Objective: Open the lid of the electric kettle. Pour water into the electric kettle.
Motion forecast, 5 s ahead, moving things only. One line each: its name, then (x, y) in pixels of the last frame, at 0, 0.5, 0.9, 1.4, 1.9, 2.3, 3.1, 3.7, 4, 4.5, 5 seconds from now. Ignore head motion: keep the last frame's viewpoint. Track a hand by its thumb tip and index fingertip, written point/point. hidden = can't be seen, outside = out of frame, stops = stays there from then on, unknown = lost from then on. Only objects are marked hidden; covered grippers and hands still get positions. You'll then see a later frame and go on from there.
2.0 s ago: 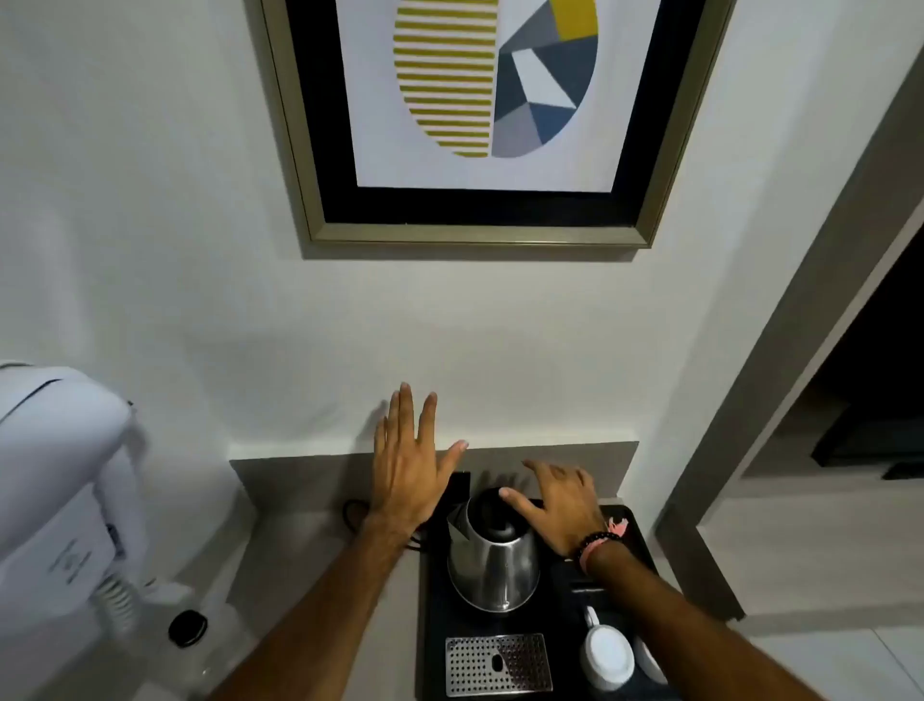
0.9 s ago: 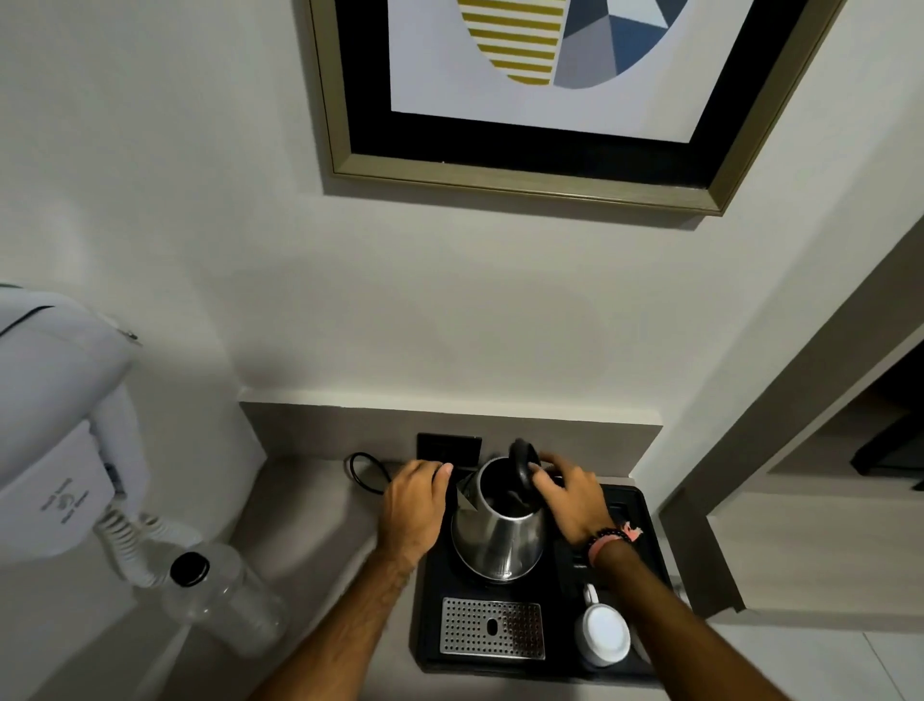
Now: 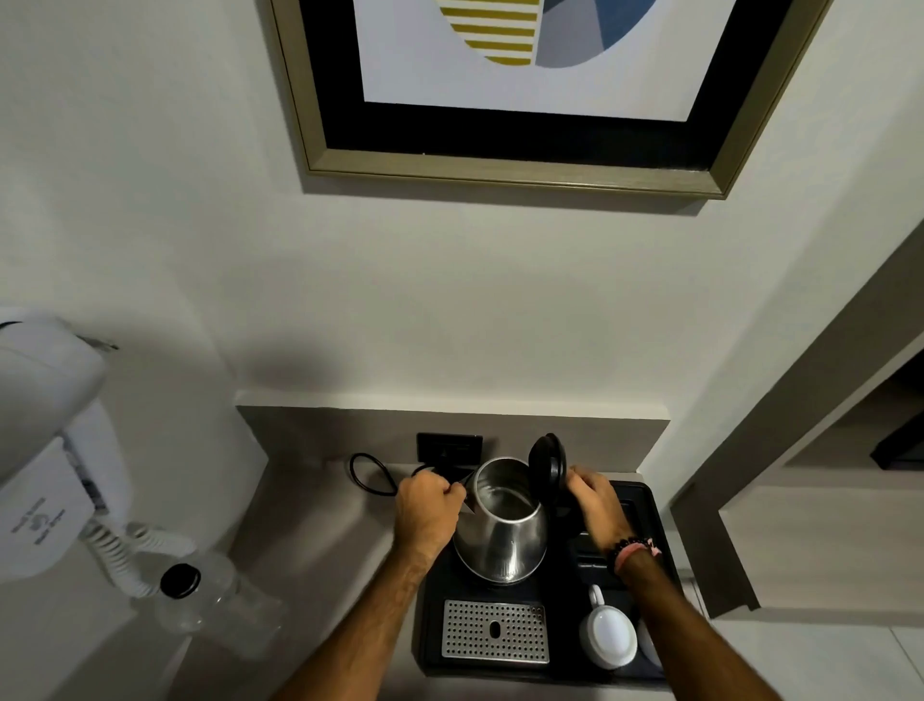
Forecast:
steel electric kettle with black lid: (501, 522) (500, 519) (453, 501) (366, 525) (365, 538) stops
clear plastic water bottle: (219, 607) (219, 607) (219, 607) (219, 607) (219, 607) (219, 607) (219, 607) (219, 607) (219, 607) (216, 612) (251, 587)
small black bottle cap: (180, 581) (180, 581) (180, 581) (180, 581) (180, 581) (180, 581) (183, 572) (320, 648) (319, 656) stops
left hand: (455, 488)/(449, 517) (455, 484)/(445, 510) (401, 476)/(390, 508) (306, 516)/(304, 537) (292, 539)/(297, 557) (307, 531)/(293, 500) (188, 606)/(171, 585) (315, 640)/(315, 619) (323, 668)/(318, 677) (273, 594)/(180, 584) (300, 595)/(271, 513)
right hand: (559, 467)/(558, 497) (559, 468)/(561, 494) (504, 440)/(511, 465) (395, 459)/(402, 478) (391, 477)/(389, 493) (387, 473)/(394, 427) (384, 477)/(395, 433) (382, 477)/(397, 433) (386, 477)/(398, 434) (379, 476)/(395, 431) (386, 478)/(398, 434)

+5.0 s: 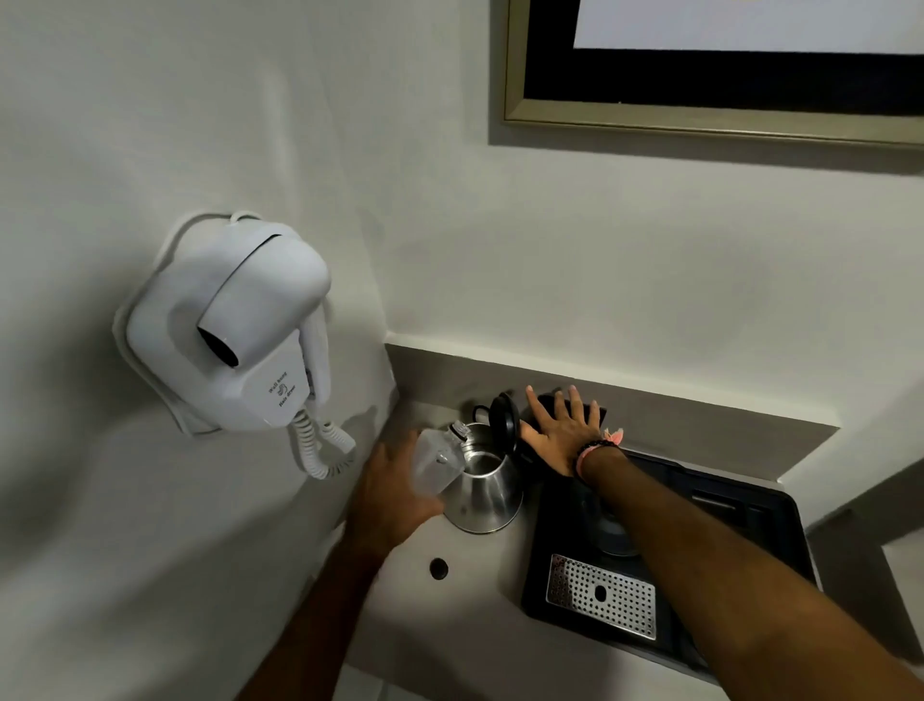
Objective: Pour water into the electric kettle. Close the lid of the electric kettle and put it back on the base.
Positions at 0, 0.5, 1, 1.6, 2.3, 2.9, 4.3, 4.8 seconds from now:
clear plastic water bottle: (401, 489) (373, 501) (371, 494) (364, 497) (383, 509) (367, 507) stops
small black bottle cap: (439, 568) (439, 568) (439, 568) (439, 568) (439, 568) (439, 568) (435, 515) (350, 467)
left hand: (440, 505)/(420, 432) (439, 514)/(428, 446) (438, 504)/(426, 440) (429, 502)/(425, 436) (432, 515)/(396, 451) (409, 505)/(335, 474) (444, 527)/(439, 506) (361, 474)/(345, 468)

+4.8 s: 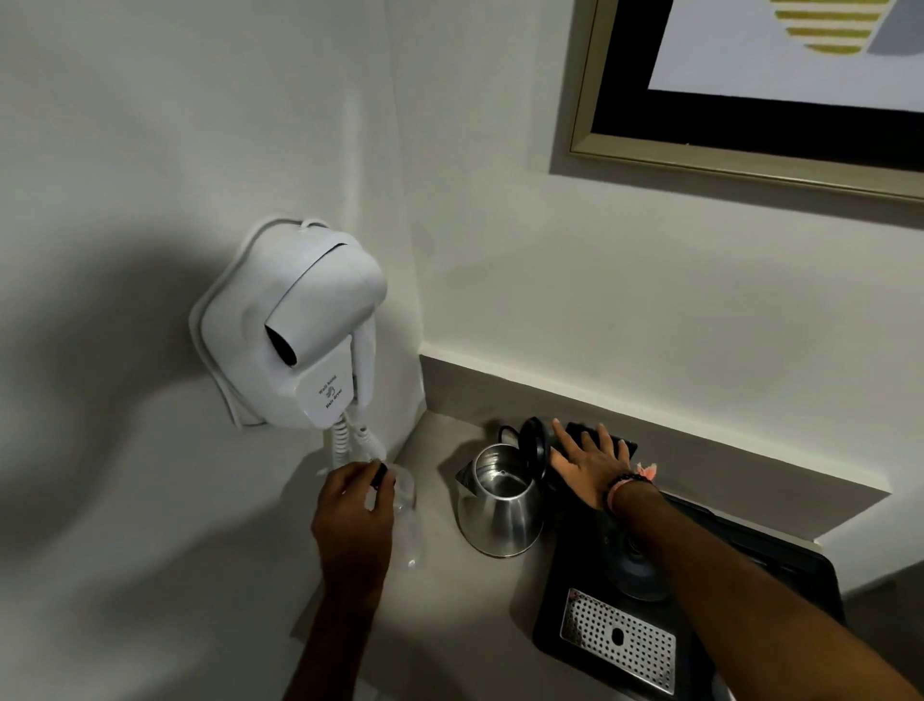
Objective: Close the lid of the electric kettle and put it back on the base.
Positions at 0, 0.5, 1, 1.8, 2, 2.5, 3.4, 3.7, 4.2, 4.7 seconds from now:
steel electric kettle with black lid: (500, 502) (500, 502) (500, 502) (512, 498) (510, 497) (508, 500) (615, 500) (658, 529) (665, 533) (663, 536)
left hand: (390, 483)/(376, 475) (392, 485)/(382, 475) (397, 482)/(368, 456) (531, 497)/(482, 450) (529, 492)/(479, 446) (486, 465)/(458, 469) (614, 461)/(579, 450) (657, 487)/(623, 476) (659, 496)/(625, 481) (674, 474)/(617, 420)
right hand: (546, 451)/(558, 420) (547, 449)/(554, 419) (540, 448)/(549, 416) (529, 488)/(533, 437) (533, 488)/(536, 441) (539, 488)/(537, 465) (666, 500)/(666, 475) (707, 532)/(712, 509) (714, 540)/(717, 508) (736, 549)/(761, 536)

